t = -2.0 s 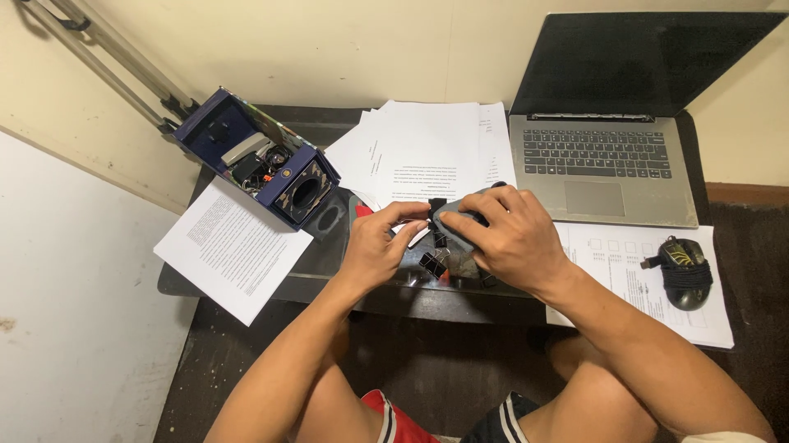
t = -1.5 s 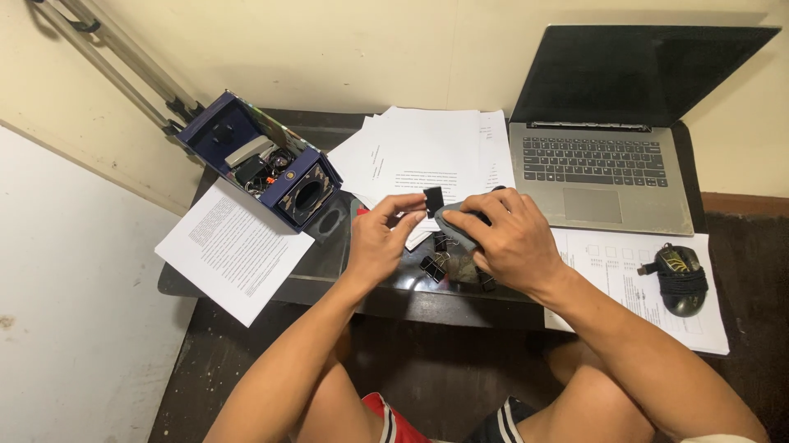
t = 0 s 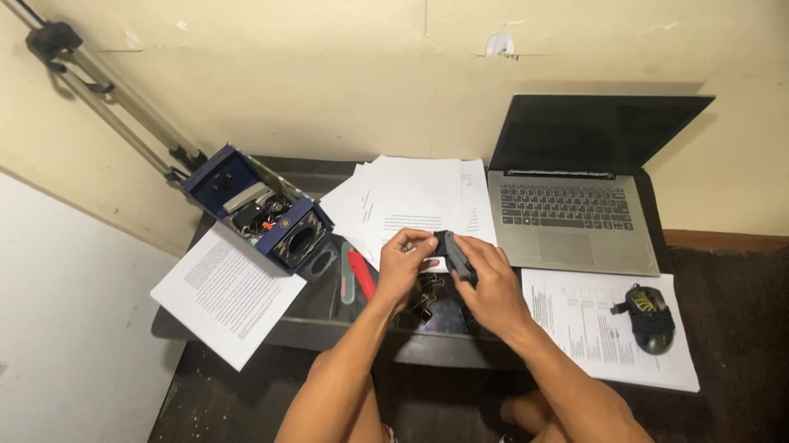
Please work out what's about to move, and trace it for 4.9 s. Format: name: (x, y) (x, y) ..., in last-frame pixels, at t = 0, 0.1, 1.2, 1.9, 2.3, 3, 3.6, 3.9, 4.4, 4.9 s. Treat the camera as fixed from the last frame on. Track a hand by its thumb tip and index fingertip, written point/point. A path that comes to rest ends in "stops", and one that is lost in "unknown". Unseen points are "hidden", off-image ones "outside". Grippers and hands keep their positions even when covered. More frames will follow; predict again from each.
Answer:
black binder clip: (441, 242) (446, 247) (441, 223) (439, 216) (431, 217) (441, 224) (437, 225) stops
gray cleaning cloth: (457, 256) (463, 255) (462, 235) (463, 229) (458, 237) stops
left hand: (435, 241)/(430, 233) (440, 248)/(435, 240) (437, 221)/(438, 218) (436, 215)/(434, 210) (427, 216)/(428, 210) (438, 221)/(438, 215) (434, 223)/(432, 217) stops
right hand: (456, 274)/(453, 236) (464, 271)/(458, 237) (472, 248)/(455, 219) (467, 239)/(455, 214) (461, 246)/(447, 221) (466, 242)/(452, 218) (462, 244)/(448, 219) (461, 247)/(446, 222) (458, 246)/(444, 224) (462, 243)/(447, 218)

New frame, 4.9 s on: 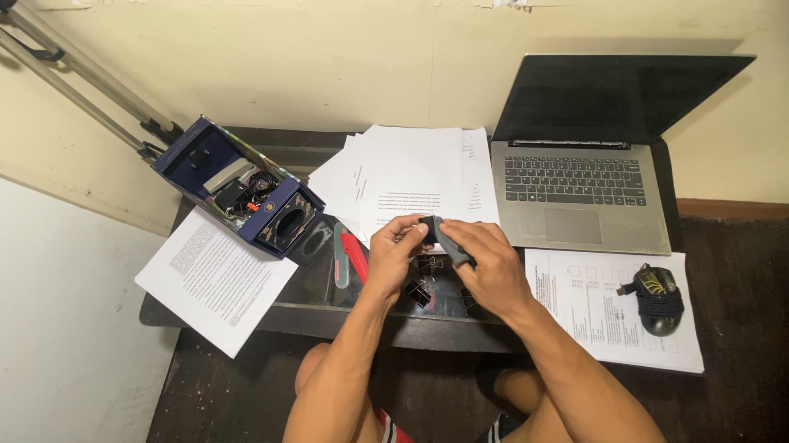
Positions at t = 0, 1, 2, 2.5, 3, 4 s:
black binder clip: (428, 229) (428, 224) (413, 214) (441, 230) (450, 238) (443, 242)
gray cleaning cloth: (452, 245) (459, 243) (465, 245) (468, 248) (472, 244) (468, 249)
left hand: (425, 226)/(425, 218) (425, 224)/(421, 216) (408, 217)/(405, 206) (433, 238)/(438, 236) (440, 246)/(449, 244) (430, 246)/(444, 250)
right hand: (456, 253)/(440, 228) (461, 251)/(447, 227) (470, 253)/(452, 233) (472, 249)/(463, 228) (472, 251)/(460, 233) (472, 259)/(453, 242)

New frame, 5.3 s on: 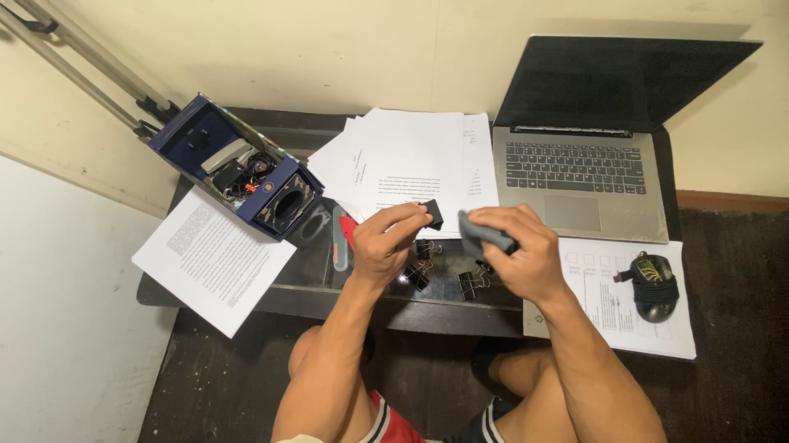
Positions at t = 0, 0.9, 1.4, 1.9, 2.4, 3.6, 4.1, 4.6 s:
black binder clip: (433, 214) (436, 213) (439, 216) (441, 220) (440, 217) (437, 221) (448, 225) (433, 214)
gray cleaning cloth: (483, 234) (464, 236) (467, 236) (471, 235) (469, 239) (475, 236) (472, 226) (473, 228)
left hand: (420, 217)/(430, 222) (429, 218)/(429, 208) (431, 220)/(433, 208) (434, 224)/(434, 213) (432, 221)/(433, 210) (427, 218)/(430, 212) (442, 222)/(444, 215) (424, 213)/(424, 208)
right hand: (485, 240)/(472, 225) (461, 241)/(448, 218) (467, 241)/(450, 219) (469, 240)/(454, 218) (468, 244)/(452, 223) (486, 228)/(478, 196) (479, 207)/(471, 189) (468, 206)/(468, 199)

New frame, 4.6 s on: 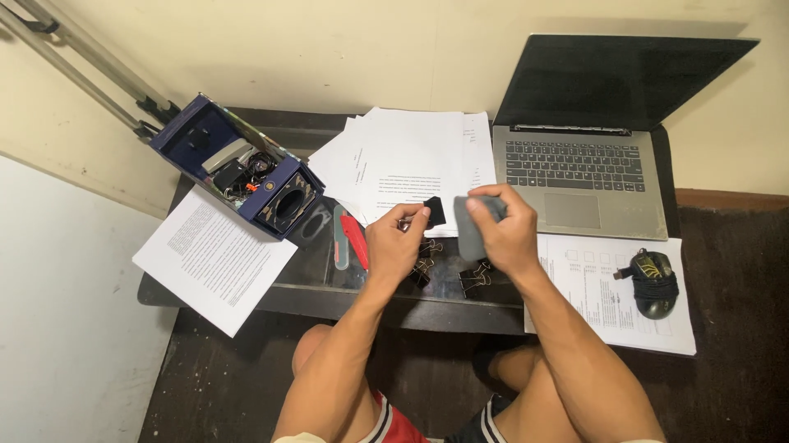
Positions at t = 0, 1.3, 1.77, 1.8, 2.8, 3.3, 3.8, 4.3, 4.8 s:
black binder clip: (434, 212) (443, 221) (448, 223) (448, 223) (452, 223) (438, 211) (441, 215) (450, 218) (453, 219)
left hand: (426, 211)/(425, 206) (438, 224)/(439, 223) (442, 227)/(444, 227) (444, 229)/(445, 229) (443, 224)/(447, 220) (424, 210)/(427, 208) (425, 213)/(430, 211) (441, 222)/(443, 216) (441, 224)/(446, 223)
right hand: (469, 203)/(470, 197) (450, 216)/(454, 209) (455, 215)/(464, 213) (456, 214)/(465, 212) (462, 214)/(469, 213) (468, 215)/(473, 211) (466, 214)/(468, 212) (458, 216)/(467, 213) (455, 224)/(467, 221)

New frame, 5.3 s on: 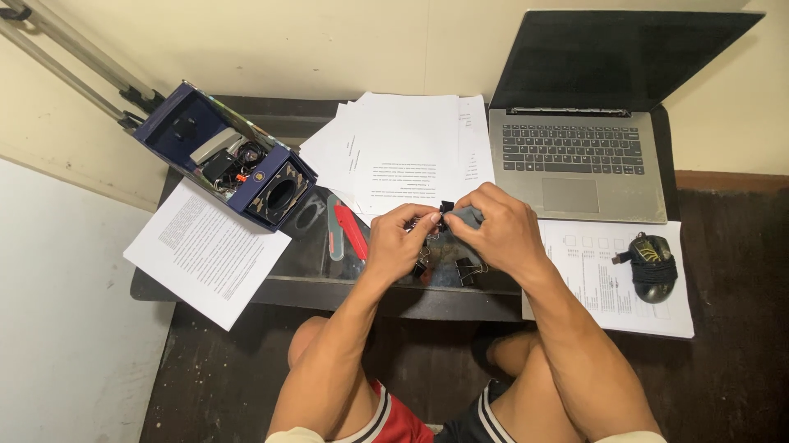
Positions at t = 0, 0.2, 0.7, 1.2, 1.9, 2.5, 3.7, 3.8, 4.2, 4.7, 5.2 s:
gray cleaning cloth: (469, 223) (468, 224) (469, 225) (467, 225) (467, 229) (470, 233) (493, 227) (490, 229) (474, 232) (473, 242) (470, 236)
left hand: (435, 216)/(441, 214) (435, 216)/(440, 215) (437, 218)/(441, 217) (437, 220)/(441, 219) (439, 221)/(443, 221) (441, 222)/(446, 224) (414, 203)/(419, 199) (416, 203)/(421, 199) (437, 215)/(439, 212) (437, 218)/(444, 217) (438, 220)/(444, 220)
right hand: (449, 216)/(460, 213) (451, 216)/(460, 214) (453, 218)/(460, 214) (452, 221)/(457, 216) (451, 229)/(456, 221) (456, 220)/(458, 214) (474, 208)/(479, 196) (471, 210)/(476, 200) (454, 213)/(466, 208) (454, 227)/(462, 221) (455, 214)/(463, 211)

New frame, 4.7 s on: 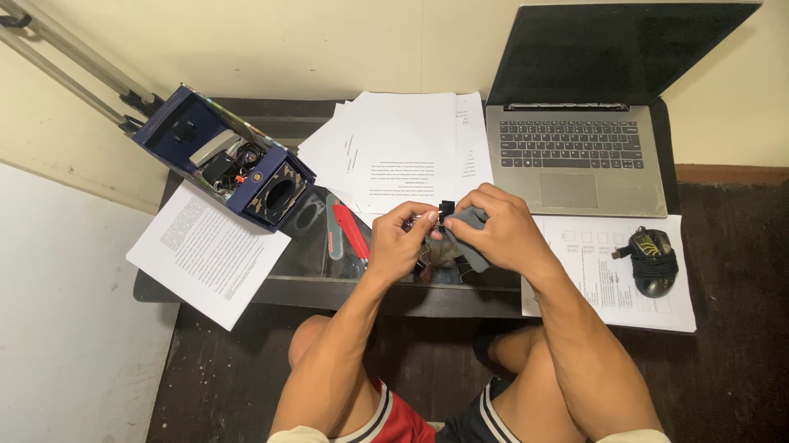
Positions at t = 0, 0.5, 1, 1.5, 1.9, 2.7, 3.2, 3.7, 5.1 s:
black binder clip: (446, 212) (444, 217) (443, 213) (445, 215) (440, 204) (429, 200) (437, 206) (448, 213) (427, 202)
gray cleaning cloth: (470, 236) (467, 230) (469, 227) (470, 223) (465, 234) (474, 223) (476, 221) (484, 211) (475, 221)
left hand: (434, 214)/(441, 212) (435, 215)/(440, 215) (434, 212)/(439, 211) (437, 215)/(444, 213) (427, 207)/(432, 204) (412, 200)/(416, 195) (423, 205)/(428, 202) (432, 211)/(437, 208) (420, 200)/(421, 189)
right hand: (451, 222)/(459, 216) (452, 209)/(460, 206) (454, 209)/(464, 204) (454, 202)/(463, 198) (445, 220)/(453, 213) (457, 198)/(467, 194) (465, 199)/(472, 198) (473, 184)/(480, 182) (460, 202)/(467, 195)

